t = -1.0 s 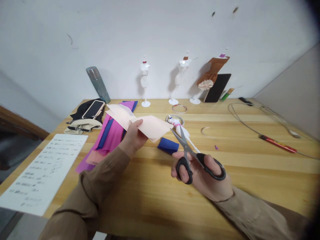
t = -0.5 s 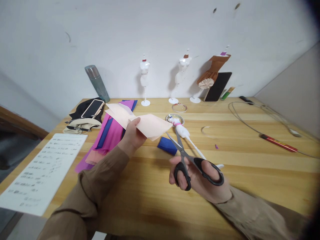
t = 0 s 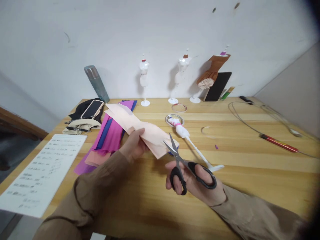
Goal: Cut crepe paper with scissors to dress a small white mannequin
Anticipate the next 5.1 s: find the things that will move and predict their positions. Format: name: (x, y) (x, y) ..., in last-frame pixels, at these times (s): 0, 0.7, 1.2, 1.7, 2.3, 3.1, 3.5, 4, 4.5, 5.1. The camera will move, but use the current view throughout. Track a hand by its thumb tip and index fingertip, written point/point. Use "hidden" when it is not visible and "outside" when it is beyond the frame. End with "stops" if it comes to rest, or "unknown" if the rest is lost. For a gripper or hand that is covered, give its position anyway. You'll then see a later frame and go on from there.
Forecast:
pale peach crepe paper strip: (139, 128) (137, 141) hidden hidden (134, 133) stops
black-handled scissors: (182, 162) (181, 166) (177, 163) (171, 163) (170, 155) (170, 156) (176, 161) (172, 178) (172, 171) (172, 172)
left hand: (146, 130)/(153, 127) (134, 146)/(137, 146) unknown
right hand: (195, 164)/(168, 166) (198, 170)/(170, 176) (191, 166)/(167, 171) (178, 167)/(159, 163) (167, 163)/(163, 157) (169, 163)/(162, 156) (187, 165)/(165, 168) (180, 174)/(161, 185) (176, 168)/(163, 176) (176, 168)/(169, 180)

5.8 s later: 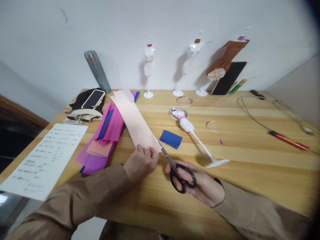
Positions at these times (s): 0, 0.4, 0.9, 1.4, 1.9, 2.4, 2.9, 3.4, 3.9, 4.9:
black-handled scissors: (174, 167) (173, 166) (172, 165) (171, 165) (171, 164) (172, 163) (176, 162) (176, 158) (179, 158) (177, 162)
left hand: (148, 154)/(150, 150) (148, 154)/(150, 150) (149, 153)/(150, 150) (134, 136)/(130, 141) (135, 129)/(132, 134) (140, 134)/(138, 138) unknown
right hand: (176, 167)/(167, 172) (177, 166)/(166, 172) (177, 168)/(166, 171) (175, 164)/(162, 168) (175, 162)/(162, 164) (176, 161)/(162, 166) (181, 160)/(165, 164) (185, 156)/(163, 162) (191, 156)/(167, 165) (188, 159)/(167, 170)

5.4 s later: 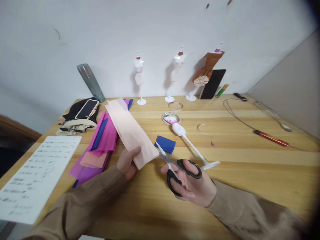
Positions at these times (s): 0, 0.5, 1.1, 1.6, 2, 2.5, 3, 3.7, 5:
black-handled scissors: (171, 164) (171, 164) (172, 165) (173, 166) (171, 167) (172, 169) (170, 167) (172, 166) (171, 174)
left hand: (143, 145)/(144, 139) (144, 146)/(143, 140) (143, 146)/(141, 140) (142, 145)/(141, 140) (143, 147)/(143, 143) (141, 145)/(143, 142) (138, 146)/(139, 146) (143, 158)/(142, 147) (143, 146)/(138, 143)
right hand: (182, 159)/(167, 174) (180, 160)/(168, 173) (180, 163)/(171, 178) (181, 165)/(170, 179) (179, 165)/(170, 179) (179, 167)/(167, 180) (177, 165)/(163, 176) (177, 163)/(164, 175) (175, 176)/(162, 183)

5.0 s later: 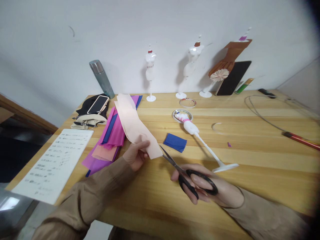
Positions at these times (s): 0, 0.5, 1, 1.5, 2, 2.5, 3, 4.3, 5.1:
pale peach crepe paper strip: (134, 127) (135, 128) (135, 128) (135, 128) (143, 131) (143, 132) (142, 132) (140, 133) (137, 130)
black-handled scissors: (182, 173) (196, 167) (193, 169) (191, 167) (192, 162) (193, 163) (195, 165) (193, 160) (197, 166)
left hand: (154, 142)/(148, 139) (150, 138)/(147, 136) (151, 139)/(148, 137) (150, 137)/(147, 136) (157, 143)/(158, 142) (158, 142)/(154, 149) (157, 144)/(155, 152) (154, 145)/(152, 137) (146, 140)/(147, 131)
right hand: (188, 175)/(172, 181) (207, 175)/(189, 156) (203, 177)/(188, 158) (201, 175)/(187, 156) (200, 169)/(189, 150) (202, 169)/(190, 152) (203, 172)/(194, 162) (201, 168)/(190, 158) (208, 162)/(186, 177)

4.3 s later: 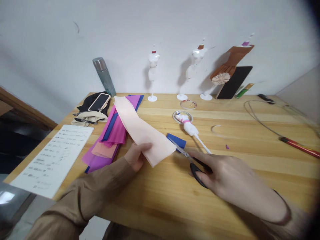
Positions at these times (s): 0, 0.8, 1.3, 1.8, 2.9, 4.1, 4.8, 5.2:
black-handled scissors: (191, 160) (196, 165) (194, 164) (189, 164) (182, 172) (177, 172) (182, 172) (185, 172)
left hand: (154, 144)/(152, 136) (147, 138)/(147, 130) (146, 139)/(147, 131) (150, 145)/(152, 137) (153, 138)/(149, 143) (157, 141)/(154, 144) stops
right hand: (199, 167)/(188, 158) (207, 161)/(184, 175) (206, 160)/(183, 174) (205, 169)/(176, 170) (191, 177)/(175, 180) (186, 178)/(167, 176) (192, 177)/(175, 180) (196, 175)/(179, 181)

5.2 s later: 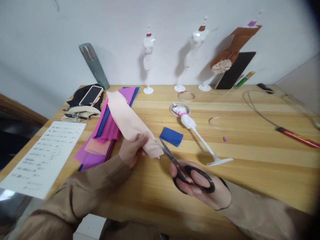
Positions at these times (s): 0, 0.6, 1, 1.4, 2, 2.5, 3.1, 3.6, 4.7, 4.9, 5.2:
left hand: (152, 134)/(146, 140) (153, 135)/(149, 141) (154, 137)/(149, 142) (150, 133)/(146, 138) (151, 139)/(146, 144) (155, 142)/(151, 138) (159, 146)/(155, 143) (158, 145)/(151, 145) (157, 145)/(152, 144) (160, 149)/(153, 149) (156, 145)/(151, 143)
right hand: (193, 172)/(175, 178) (189, 173)/(171, 174) (189, 172)/(170, 174) (191, 172)/(173, 176) (193, 171)/(175, 176) (186, 178)/(168, 176) (189, 170)/(168, 172) (191, 170)/(174, 175) (191, 170)/(170, 174) (191, 165)/(172, 172) (191, 168)/(175, 175)

